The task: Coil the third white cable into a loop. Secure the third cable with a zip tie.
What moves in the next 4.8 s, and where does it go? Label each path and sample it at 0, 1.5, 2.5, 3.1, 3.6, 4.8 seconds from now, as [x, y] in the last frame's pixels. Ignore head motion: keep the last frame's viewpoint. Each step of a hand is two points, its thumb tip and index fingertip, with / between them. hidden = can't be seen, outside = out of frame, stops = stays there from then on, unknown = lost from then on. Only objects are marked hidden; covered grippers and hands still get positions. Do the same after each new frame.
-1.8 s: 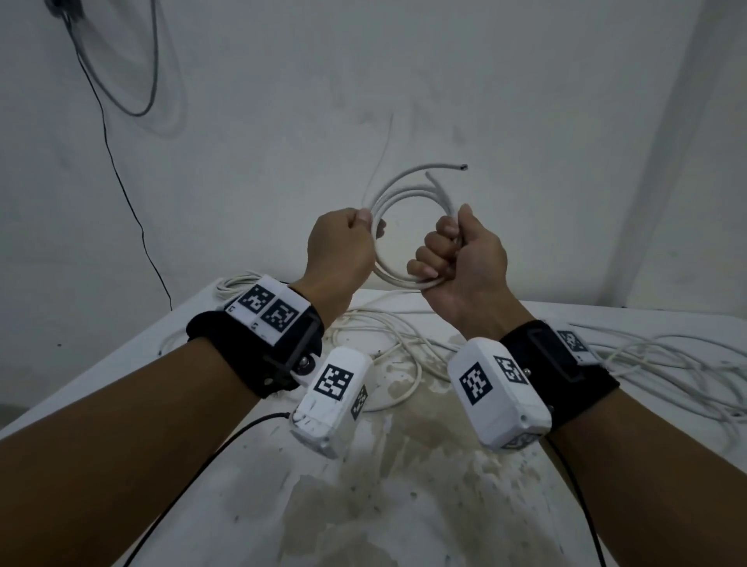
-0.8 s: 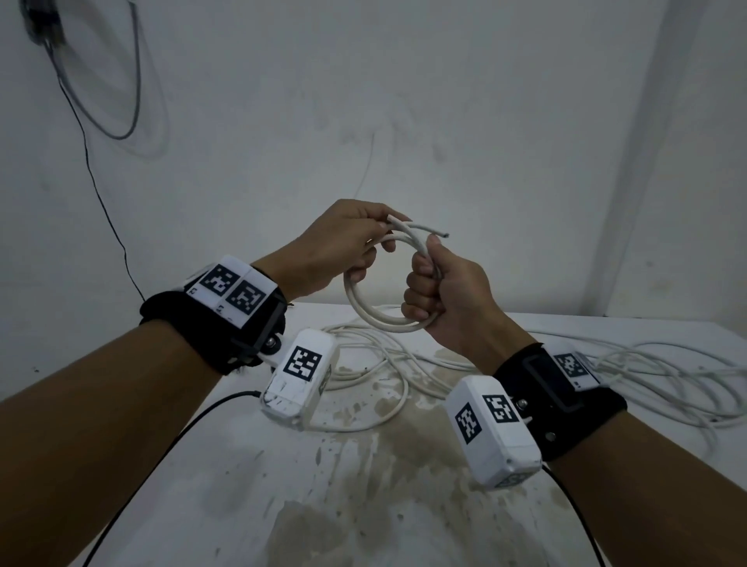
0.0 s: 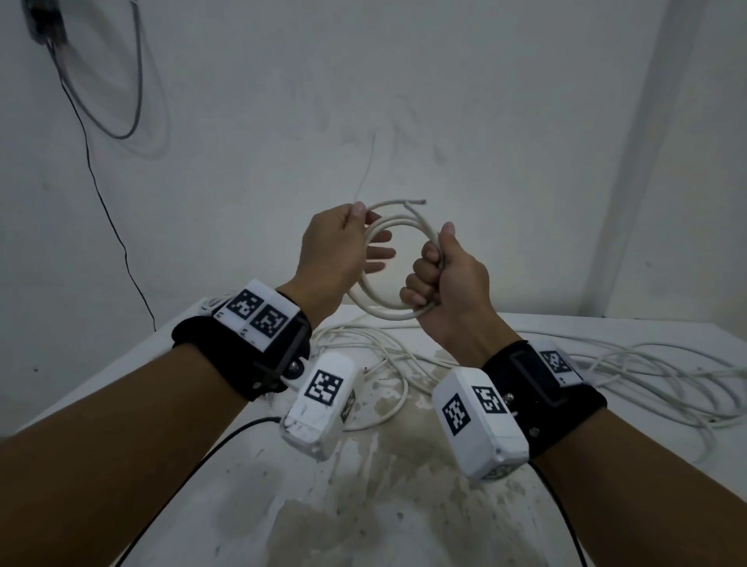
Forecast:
coiled white cable: [394, 262] [393, 279] [449, 319] [515, 346] [593, 387] [602, 404]
left hand: [355, 203]/[381, 223] [364, 217]/[381, 236] [453, 261]/[443, 277] [522, 284]/[509, 299] [603, 317]/[592, 335] [611, 330]/[604, 352]
right hand: [449, 225]/[436, 262] [428, 237]/[403, 259] [464, 262]/[481, 286] [529, 287]/[546, 312] [661, 330]/[639, 362] outside

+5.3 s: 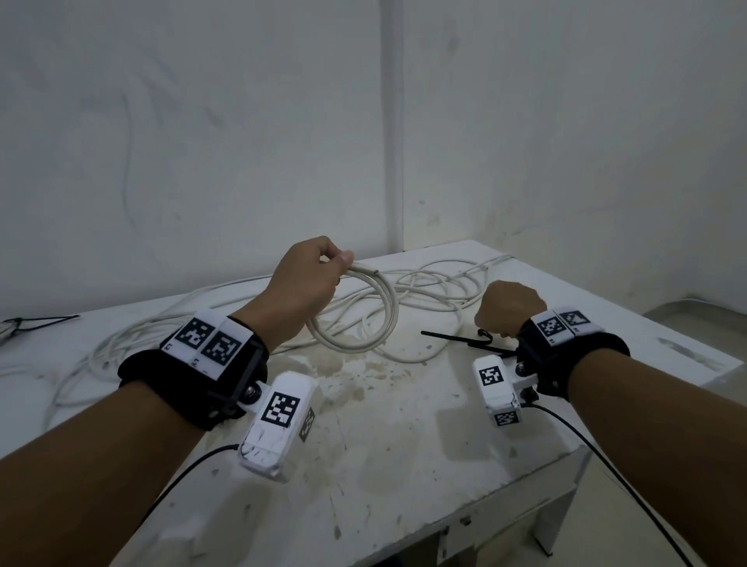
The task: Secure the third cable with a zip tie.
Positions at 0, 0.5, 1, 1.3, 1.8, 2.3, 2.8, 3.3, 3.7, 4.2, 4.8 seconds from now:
coiled white cable: [353, 309] [325, 293] [188, 318] [207, 318] [234, 287] [227, 289] [225, 292] [221, 292] [200, 282] stops
black zip tie: [481, 332] [394, 260] [196, 292] [215, 287] [243, 272] [230, 265] [227, 270] [223, 264] [195, 253] [207, 233] [194, 257]
left hand: [348, 249]/[343, 267] [317, 237]/[311, 256] [185, 268]/[178, 284] [207, 270]/[201, 284] [223, 244]/[216, 258] [217, 246]/[214, 259] [215, 242]/[221, 245] [214, 245]/[223, 259] [184, 236]/[198, 246] [183, 237]/[196, 245] [176, 244]/[189, 251]
right hand: [487, 318]/[491, 322] [394, 264]/[398, 263] [193, 272]/[198, 267] [208, 265]/[213, 258] [235, 251]/[239, 249] [227, 249]/[232, 245] [214, 248]/[220, 244] [212, 243]/[219, 245] [203, 245]/[206, 232] [200, 220]/[198, 225] [201, 240]/[185, 233]

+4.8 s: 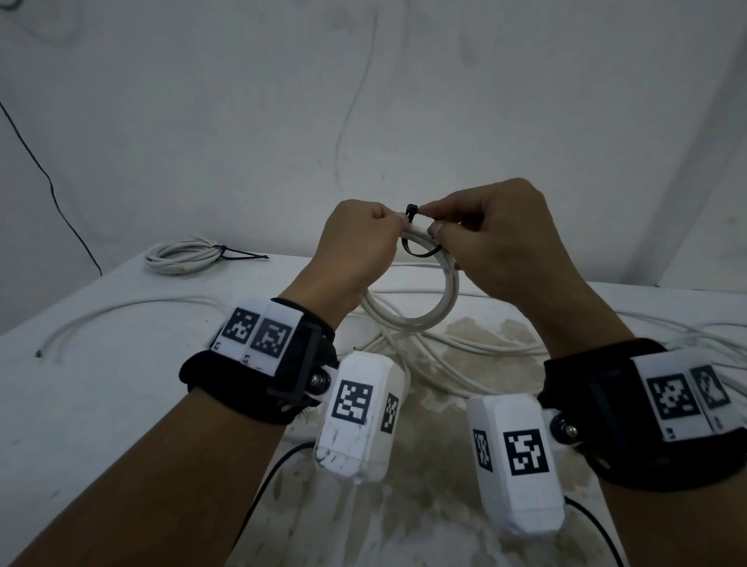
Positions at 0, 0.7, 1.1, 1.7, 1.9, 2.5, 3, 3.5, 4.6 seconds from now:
coiled white cable: [409, 277] [408, 284] [405, 286] [400, 285] [401, 287] [428, 292] [470, 317] [450, 303] [456, 296]
black zip tie: [418, 240] [429, 246] [432, 248] [434, 248] [436, 251] [447, 243] [504, 237] [473, 210] [482, 190]
left hand: [400, 215]/[412, 229] [413, 217]/[425, 236] [415, 220]/[422, 236] [421, 217]/[426, 227] [425, 221]/[430, 231] [442, 221]/[449, 243] [490, 246]/[498, 270] [445, 234]/[457, 253] [451, 219]/[462, 232]
right hand: [439, 219]/[421, 204] [446, 216]/[429, 217] [443, 224]/[434, 229] [436, 222]/[442, 205] [438, 226]/[431, 215] [457, 209]/[451, 225] [517, 181]/[515, 201] [458, 211]/[466, 227] [470, 192]/[482, 218]

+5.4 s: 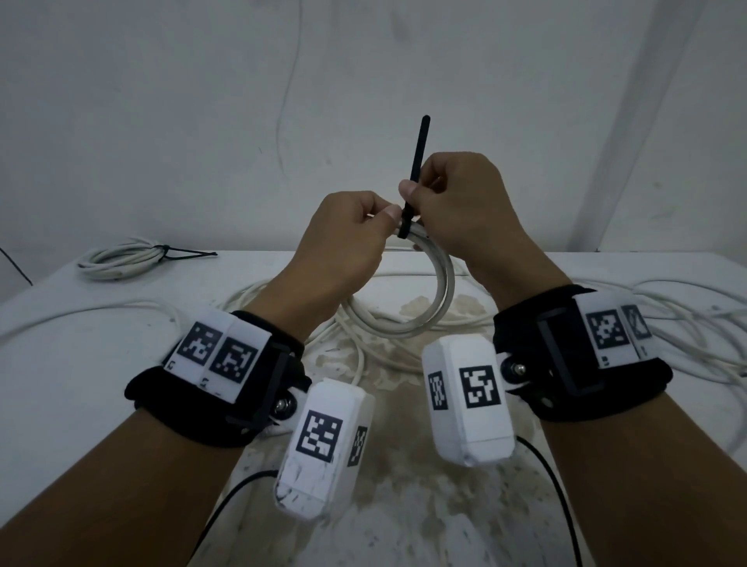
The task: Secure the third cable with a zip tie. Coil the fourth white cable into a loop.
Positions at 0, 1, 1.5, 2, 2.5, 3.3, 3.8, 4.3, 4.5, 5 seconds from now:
coiled white cable: [398, 281] [410, 290] [415, 297] [414, 304] [348, 314] [59, 270] [66, 222] [96, 247] [102, 252] [113, 254]
black zip tie: [414, 178] [422, 191] [424, 202] [426, 213] [376, 234] [165, 166] [163, 181] [204, 220] [196, 227] [176, 245]
left hand: [391, 203]/[402, 226] [405, 215]/[416, 238] [410, 225]/[420, 248] [412, 234]/[421, 254] [357, 246]/[365, 270] [62, 157]/[84, 189] outside [29, 271]/[35, 282] [29, 275]/[35, 285] [164, 243]/[162, 252]
right hand: [400, 178]/[413, 199] [414, 175]/[415, 210] [414, 187]/[419, 217] [416, 199]/[419, 225] [361, 224]/[368, 253] [76, 183]/[104, 178] [101, 191]/[102, 201] [125, 237]/[134, 241] [133, 237]/[155, 232] [302, 242]/[312, 247]

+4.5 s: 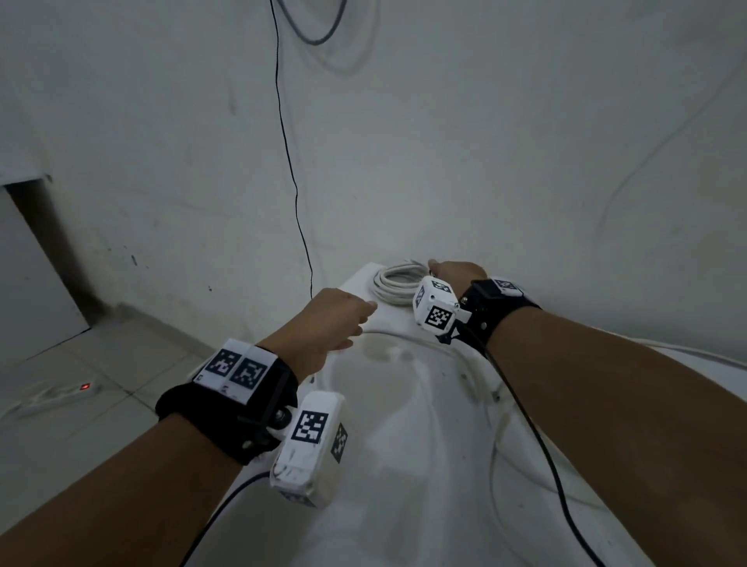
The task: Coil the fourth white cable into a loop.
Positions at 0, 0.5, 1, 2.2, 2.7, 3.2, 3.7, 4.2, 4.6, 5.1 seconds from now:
black zip tie: [466, 263] [442, 276] stops
long loose white cable: [573, 409] [573, 409] [630, 432] [659, 357] [657, 400] [675, 380] [699, 356] [687, 499] [698, 471] [743, 406]
left hand: [373, 301]/[371, 310] [546, 328]/[544, 339] outside/[727, 544] outside outside outside outside [711, 374]/[691, 368] outside outside
right hand: [427, 270]/[438, 265] [690, 359]/[702, 369] outside outside outside outside outside outside outside outside

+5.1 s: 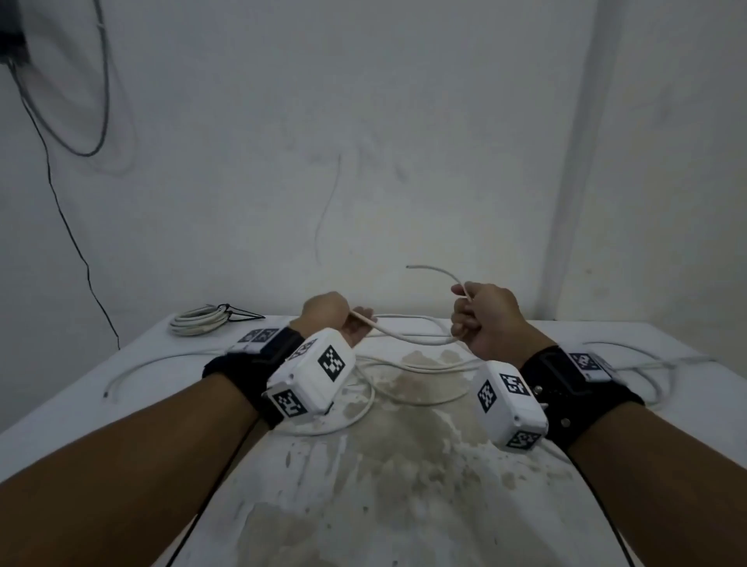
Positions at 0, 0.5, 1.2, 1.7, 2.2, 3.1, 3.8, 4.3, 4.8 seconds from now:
long loose white cable: [414, 339] [418, 335] [358, 318] [341, 288] [347, 292] [357, 296] [348, 295] [356, 281] [372, 274]
left hand: [344, 308]/[353, 304] [385, 339]/[389, 379] [343, 259]/[356, 278] [311, 231]/[322, 243] [359, 223]/[364, 238] [351, 234]/[345, 245] [362, 242]/[346, 250] [300, 220]/[317, 248] [333, 297]/[343, 288]
right hand: [468, 291]/[455, 291] [479, 289]/[471, 293] [410, 268]/[396, 283] [388, 236]/[369, 250] [370, 237]/[363, 251] [396, 228]/[400, 243] [360, 249]/[351, 269] [385, 238]/[379, 248] [410, 247]/[399, 255]

